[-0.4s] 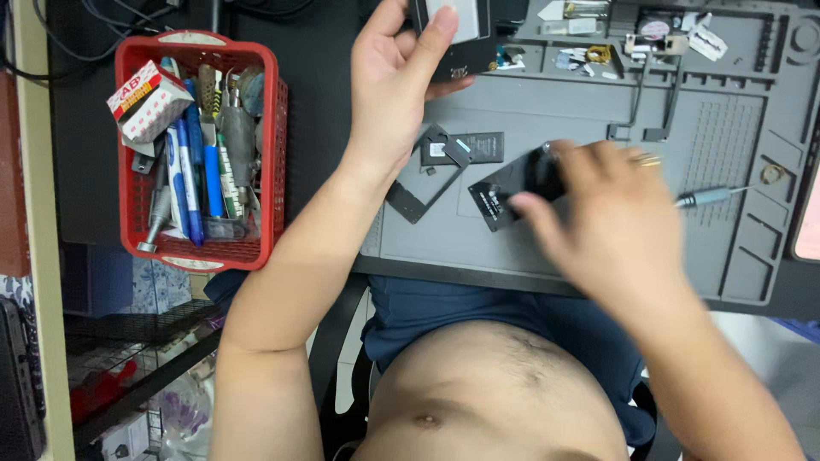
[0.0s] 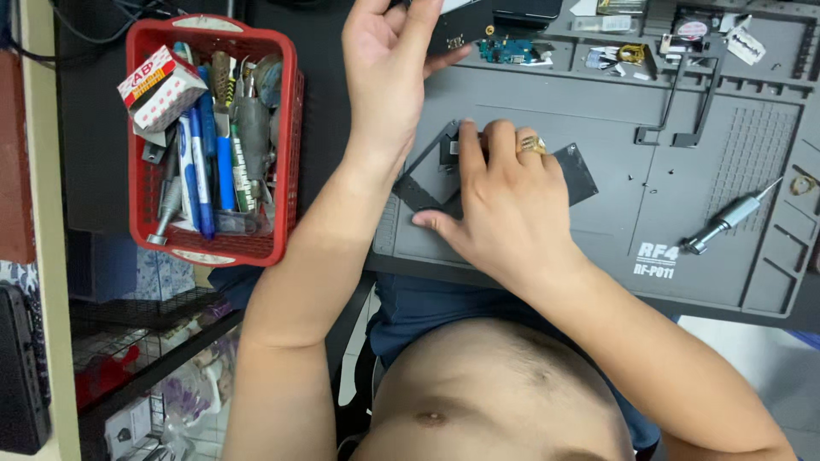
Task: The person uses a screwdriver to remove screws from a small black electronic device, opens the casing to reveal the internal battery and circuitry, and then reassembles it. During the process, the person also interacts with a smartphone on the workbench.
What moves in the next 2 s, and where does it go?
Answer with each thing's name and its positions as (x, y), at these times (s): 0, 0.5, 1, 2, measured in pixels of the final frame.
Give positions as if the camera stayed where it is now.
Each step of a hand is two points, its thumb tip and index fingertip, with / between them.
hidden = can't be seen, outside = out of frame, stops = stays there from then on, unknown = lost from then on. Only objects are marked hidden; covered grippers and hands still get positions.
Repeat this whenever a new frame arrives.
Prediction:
black device with exposed silver battery: (459, 18) outside (638, 112) (677, 161)
hollow black casing frame: (436, 173) (460, 238) (681, 235) (694, 165)
left hand: outside outside (606, 94)/(630, 88) (654, 158)/(676, 148)
right hand: (413, 223)/(475, 131) (478, 240)/(455, 197) (718, 228)/(748, 180) (657, 218)/(772, 121)

